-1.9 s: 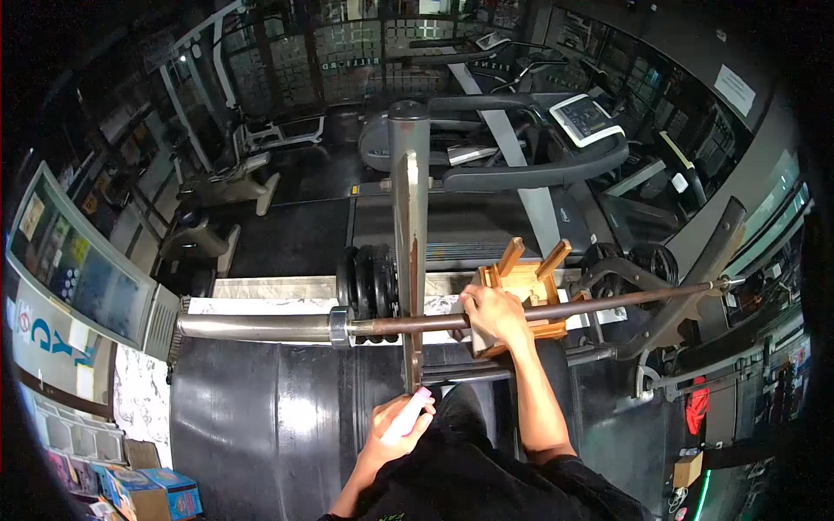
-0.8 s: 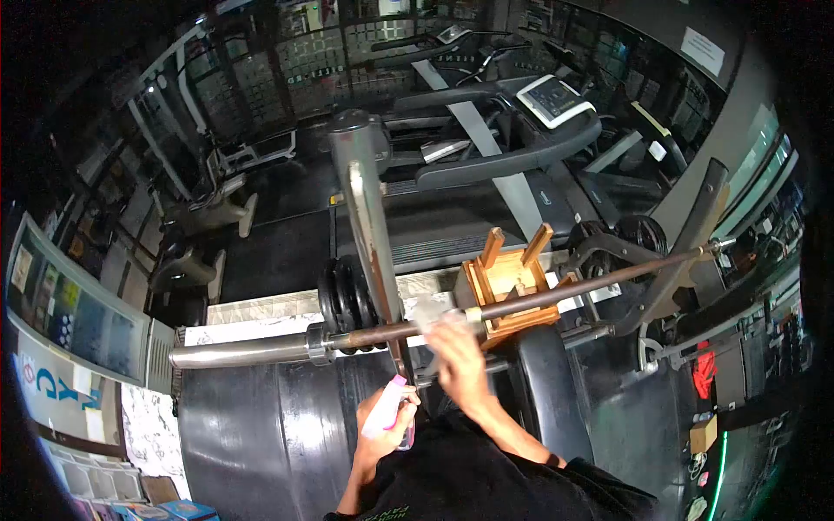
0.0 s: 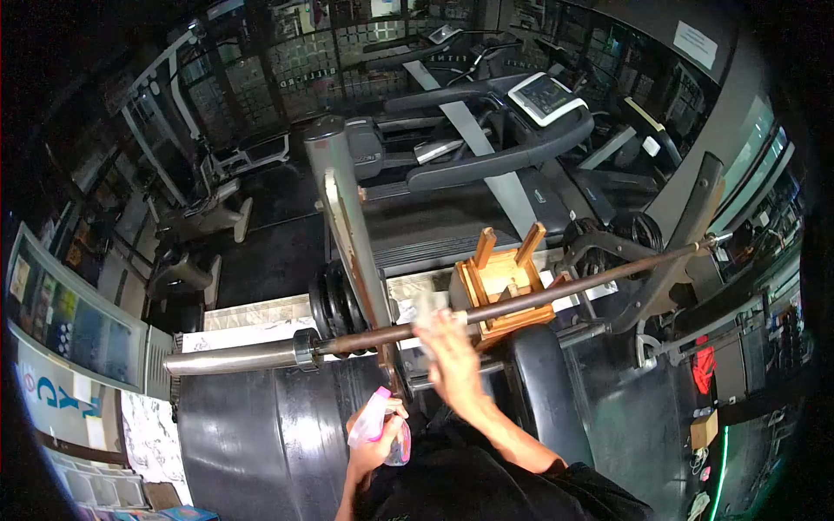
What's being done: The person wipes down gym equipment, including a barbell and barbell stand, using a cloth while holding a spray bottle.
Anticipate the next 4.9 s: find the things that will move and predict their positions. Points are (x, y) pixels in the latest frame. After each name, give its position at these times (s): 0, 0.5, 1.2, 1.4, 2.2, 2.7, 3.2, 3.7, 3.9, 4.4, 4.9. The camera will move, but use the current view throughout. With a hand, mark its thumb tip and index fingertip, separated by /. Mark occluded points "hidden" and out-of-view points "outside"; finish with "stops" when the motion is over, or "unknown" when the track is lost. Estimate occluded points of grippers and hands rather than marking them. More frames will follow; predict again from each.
pink spray bottle: (378, 422) (387, 422) (404, 416) (411, 415) (413, 414) (403, 417) (405, 412) (404, 417) (406, 413) (427, 416) (418, 420)
beige cleaning cloth: (431, 313) (483, 359) (430, 377) (431, 347) (495, 305) (477, 311) (472, 354) (490, 346) (527, 345) (509, 294) (509, 324)
left hand: (399, 415)/(400, 403) (407, 413)/(408, 404) (424, 412)/(425, 400) (430, 411)/(432, 399) (432, 408)/(433, 395) (421, 411)/(421, 399) (425, 406)/(425, 394) (423, 411)/(423, 397) (424, 409)/(425, 396) (448, 412)/(449, 402) (439, 414)/(438, 402)
right hand: (435, 353)/(422, 328) (493, 361)/(497, 345) (443, 359)/(432, 350) (455, 325)/(429, 324) (489, 301)/(487, 289) (480, 296)/(486, 295) (494, 329)/(479, 322) (514, 319)/(493, 312) (557, 331)/(546, 312) (503, 274)/(511, 278) (530, 329)/(524, 319)

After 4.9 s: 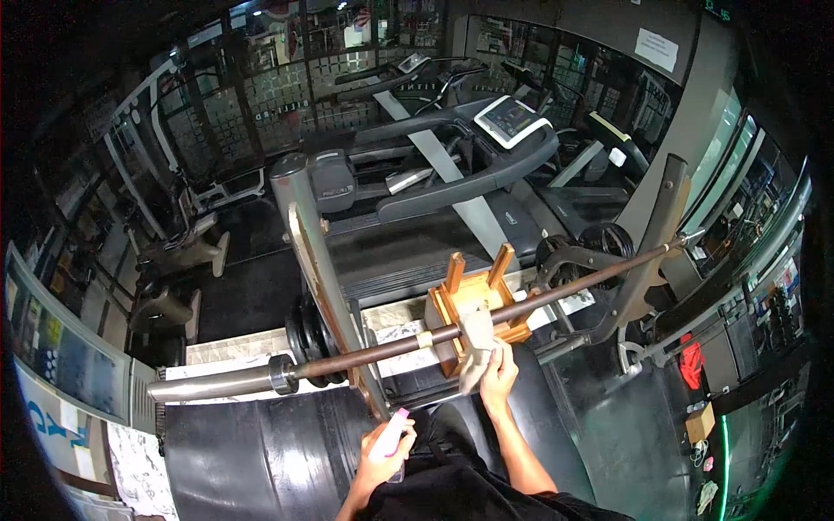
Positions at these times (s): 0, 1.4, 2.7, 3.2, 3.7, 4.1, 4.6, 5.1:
pink spray bottle: (391, 438) (434, 384) (475, 405) (458, 397) (449, 400) (444, 392) (440, 396) (447, 388)
beige cleaning cloth: (476, 343) (469, 325) (476, 314) (518, 308) (479, 319) (492, 352) (488, 320) (513, 338)
left hand: (411, 432)/(409, 420) (452, 382)/(451, 372) (494, 394)/(490, 390) (478, 387)/(476, 380) (467, 393)/(465, 379) (462, 383)/(462, 375) (458, 387)/(456, 380) (467, 381)/(464, 371)
right hand: (496, 345)/(490, 336) (474, 295)/(479, 302) (482, 307)/(480, 301) (532, 301)/(528, 288) (488, 318)/(483, 306) (505, 354)/(500, 342) (503, 309)/(489, 296) (532, 330)/(508, 318)

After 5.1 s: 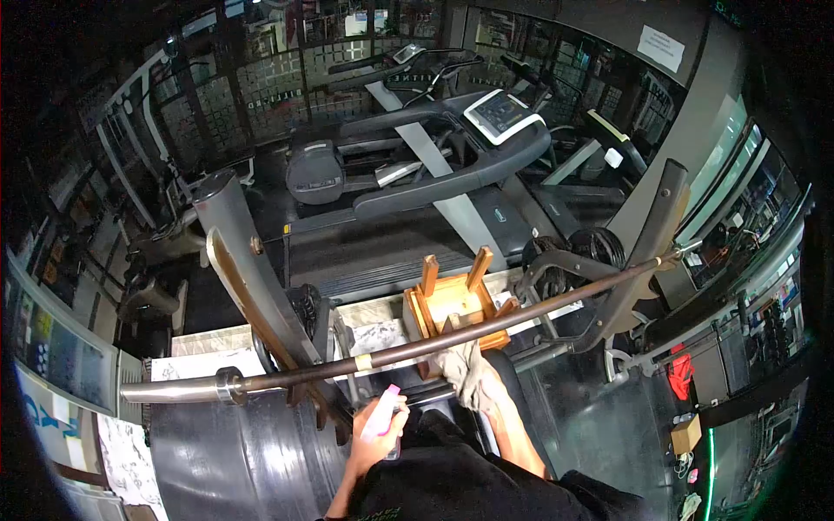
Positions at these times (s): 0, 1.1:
pink spray bottle: (383, 415) (407, 425)
beige cleaning cloth: (463, 366) (458, 321)
left hand: (405, 410)/(402, 399) (429, 423)/(430, 410)
right hand: (484, 360)/(459, 344) (464, 335)/(462, 319)

